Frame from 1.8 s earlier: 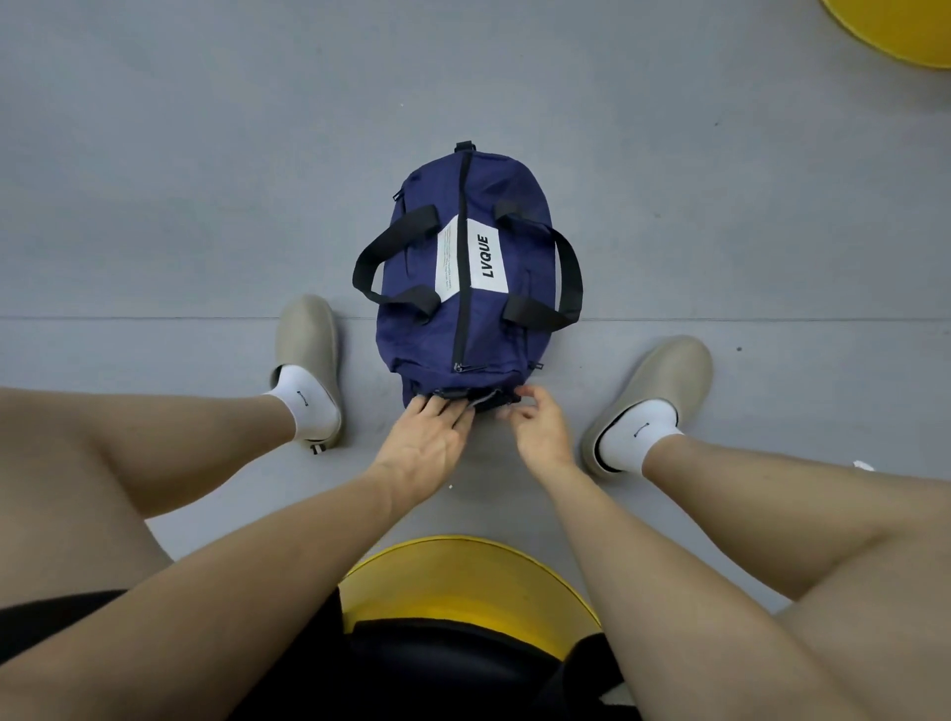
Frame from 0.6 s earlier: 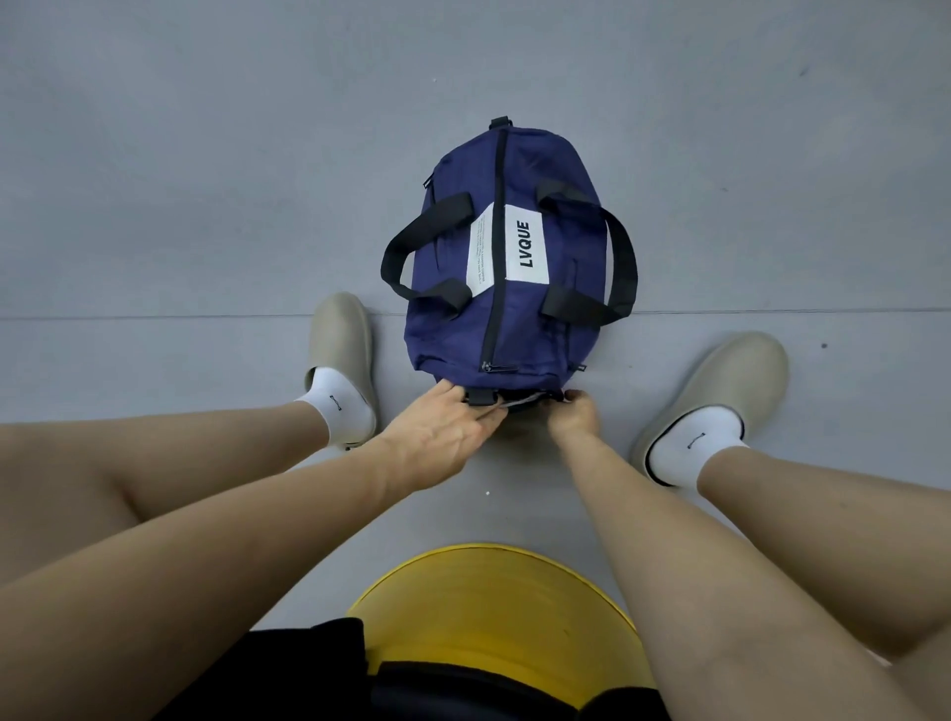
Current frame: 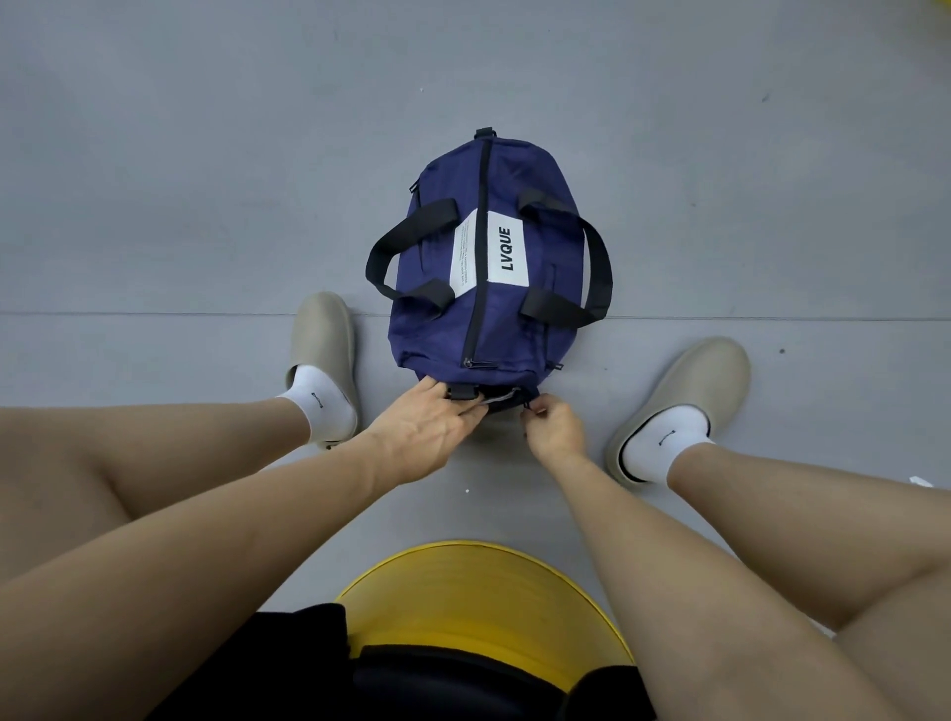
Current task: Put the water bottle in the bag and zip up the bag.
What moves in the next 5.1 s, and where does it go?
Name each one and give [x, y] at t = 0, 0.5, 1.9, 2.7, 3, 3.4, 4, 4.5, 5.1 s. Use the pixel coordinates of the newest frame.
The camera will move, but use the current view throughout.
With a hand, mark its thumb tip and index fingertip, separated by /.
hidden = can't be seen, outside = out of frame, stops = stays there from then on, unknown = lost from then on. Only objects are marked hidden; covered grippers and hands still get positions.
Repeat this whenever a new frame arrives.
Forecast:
navy blue duffel bag: [486, 268] [477, 275] [477, 268] [479, 266] [478, 265] [478, 270] [474, 276] stops
left hand: [458, 419]/[489, 389] [464, 444]/[488, 399] [485, 406]/[492, 379] [476, 390]/[477, 380] [471, 389]/[471, 378] [465, 389]/[466, 388] [468, 401]/[470, 403] [458, 401]/[459, 405] [445, 405]/[442, 409]
right hand: [519, 411]/[523, 417] [508, 403]/[507, 415] [508, 395]/[505, 420] [497, 401]/[497, 376] [492, 391]/[494, 384] [506, 399]/[516, 401] [521, 395]/[528, 401] [494, 394]/[499, 374] [481, 399]/[491, 403]

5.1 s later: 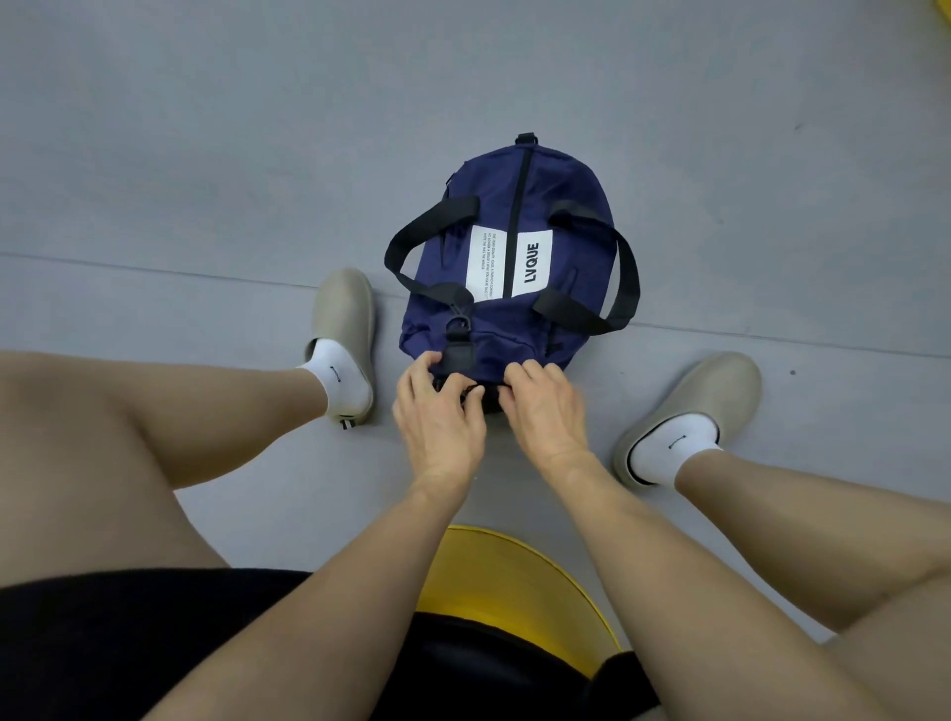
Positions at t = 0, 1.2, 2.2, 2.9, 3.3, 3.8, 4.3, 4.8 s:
navy blue duffel bag: [511, 268] [509, 282] [509, 286] [513, 274] [515, 284] [505, 269] [528, 278] [536, 282]
left hand: [473, 390]/[470, 393] [471, 399]/[472, 408] [428, 409]/[430, 421] [428, 404]/[428, 418] [427, 406]/[432, 409] [454, 241]/[456, 218] [590, 329]/[609, 296] [493, 284]/[462, 264]
right hand: [508, 388]/[517, 393] [533, 397]/[540, 395] [449, 408]/[436, 365] [470, 400]/[466, 382] [464, 431]/[462, 406] [485, 319]/[486, 284] [673, 297]/[663, 282] [594, 372]/[585, 362]

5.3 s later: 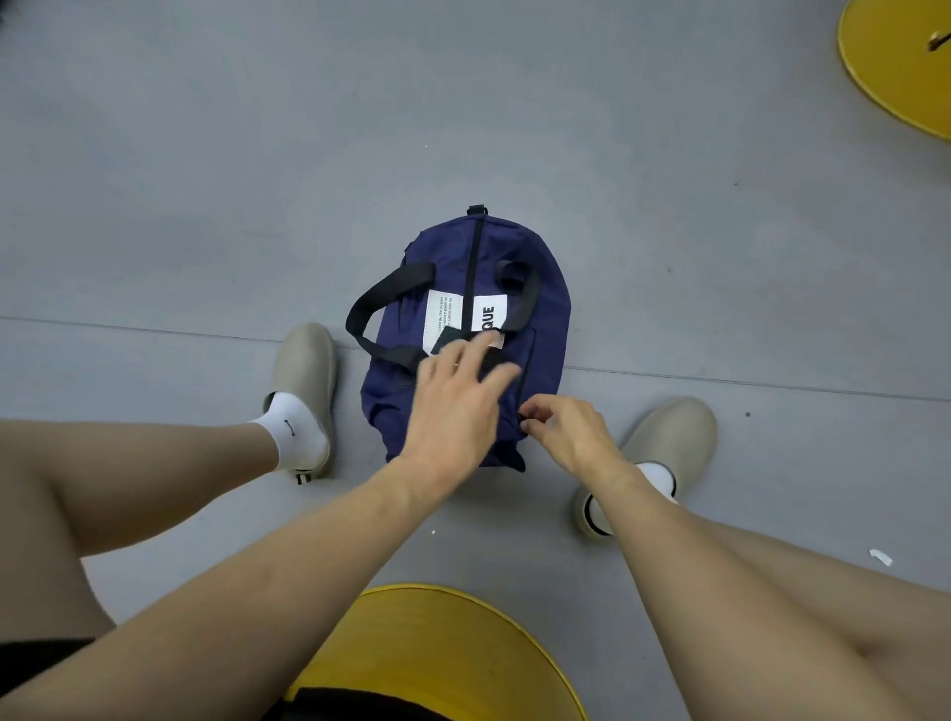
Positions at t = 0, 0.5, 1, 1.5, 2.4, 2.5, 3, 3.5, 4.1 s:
navy blue duffel bag: [468, 339] [459, 337] [448, 334] [444, 330] [446, 333] [451, 333] [433, 325] [451, 326] [468, 242]
left hand: [484, 396]/[508, 365] [465, 414]/[469, 400] [458, 423]/[490, 396] [460, 412]/[477, 389] [422, 339]/[444, 330] [408, 332]/[426, 316] [426, 253]/[448, 226] [450, 232]/[474, 217] [364, 264]/[369, 244]
right hand: [526, 422]/[517, 416] [501, 434]/[477, 411] [506, 400]/[495, 396] [512, 383]/[505, 381] [547, 343]/[547, 339] [528, 360]/[546, 356] [346, 440]/[445, 387] [439, 421]/[444, 380] [601, 185]/[580, 168]

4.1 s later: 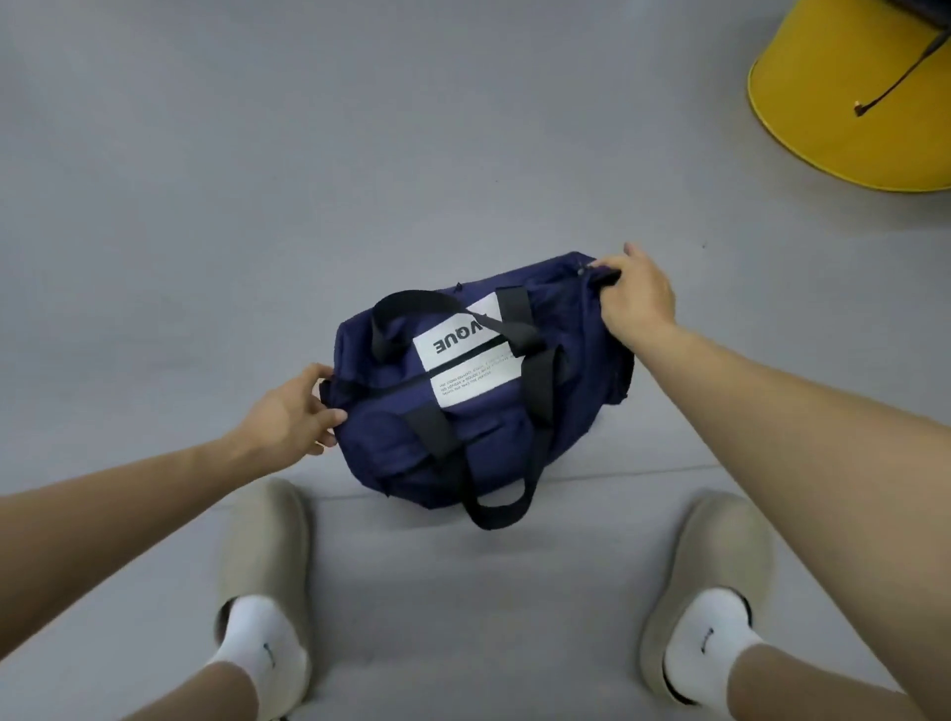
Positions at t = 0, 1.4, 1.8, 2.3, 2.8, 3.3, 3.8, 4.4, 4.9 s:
navy blue duffel bag: [478, 378] [476, 372] [480, 374] [480, 369] [479, 374] [481, 375] [478, 375] [479, 377] [486, 347]
left hand: [338, 415]/[341, 387] [373, 494]/[412, 472] [361, 497]/[395, 449] [385, 483]/[399, 447] [379, 473]/[399, 456] [377, 479]/[396, 460] [370, 446]/[390, 419] [318, 395]/[337, 392] [394, 409]/[399, 412]
right hand: [620, 287]/[588, 268] [427, 416]/[419, 415] [397, 528]/[407, 502] [403, 489]/[411, 492] [465, 463]/[465, 469] [512, 446]/[511, 458] [536, 437]/[536, 448] [470, 463]/[534, 439] [475, 412]/[543, 378]

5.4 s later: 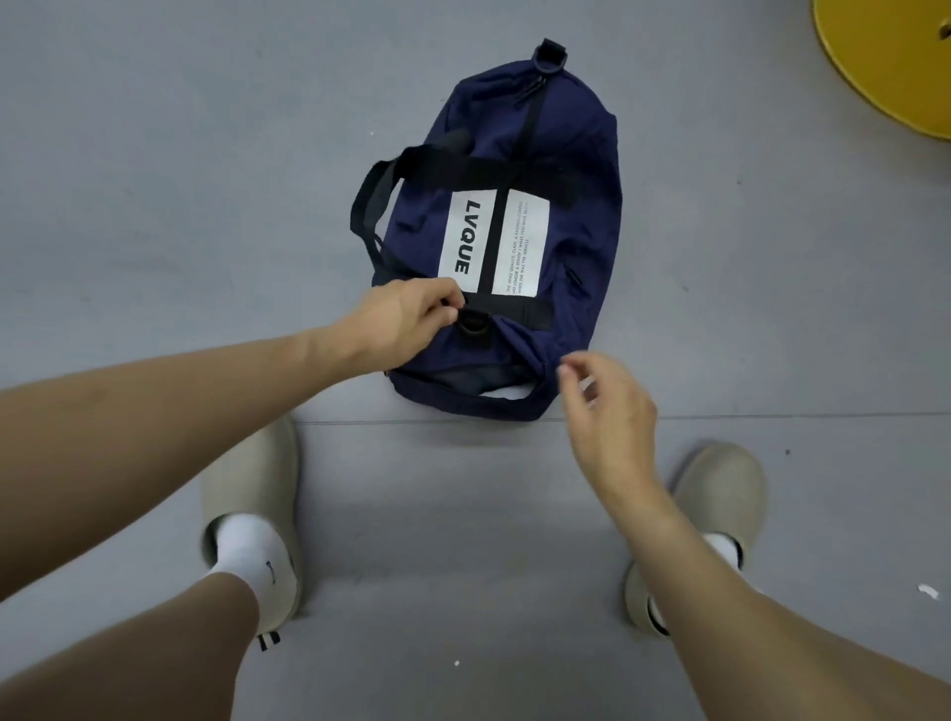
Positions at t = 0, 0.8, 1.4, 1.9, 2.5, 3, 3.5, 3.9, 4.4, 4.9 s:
navy blue duffel bag: [502, 245] [526, 251] [532, 249] [530, 254] [532, 255] [532, 252] [557, 271] [629, 268] [622, 254] [528, 252]
left hand: [449, 307]/[454, 316] [479, 386]/[477, 382] [477, 361]/[468, 363] [474, 365]/[467, 367] [475, 363]/[468, 365] [482, 367]/[472, 370] [519, 280]/[540, 275] [488, 222]/[525, 196] [491, 246]/[509, 224] [413, 239]/[405, 262]
right hand: [567, 367]/[563, 364] [456, 415]/[474, 410] [461, 405]/[468, 412] [566, 397]/[563, 404] [609, 394]/[606, 403] [615, 380]/[621, 398] [592, 409]/[591, 383] [729, 339]/[726, 319] [737, 288]/[730, 277] [660, 255]/[644, 254]

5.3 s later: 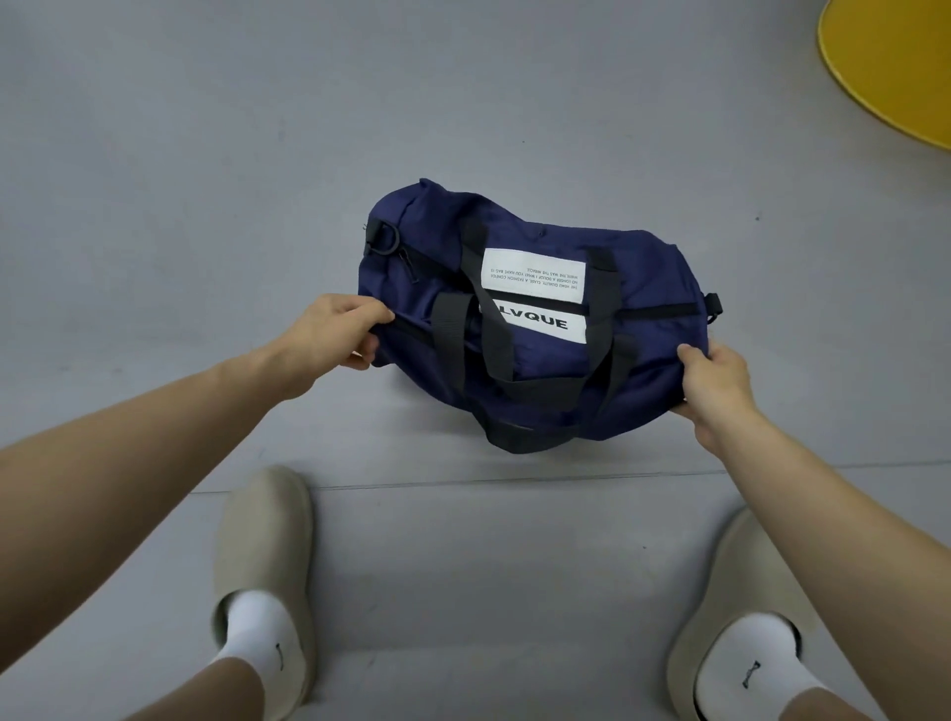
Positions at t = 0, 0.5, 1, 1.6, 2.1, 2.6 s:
navy blue duffel bag: [532, 317] [526, 317] [515, 332] [514, 392] [510, 374] [503, 376]
left hand: [388, 314]/[387, 334] [388, 247]/[395, 207] [328, 253]/[343, 248] [285, 357]/[317, 303] [370, 339]/[403, 307] [437, 346]/[433, 312]
right hand: [685, 348]/[668, 344] [669, 309]/[712, 282] [721, 299]/[700, 274] [650, 465]/[611, 403] [566, 199]/[559, 178] [528, 324]/[535, 295]

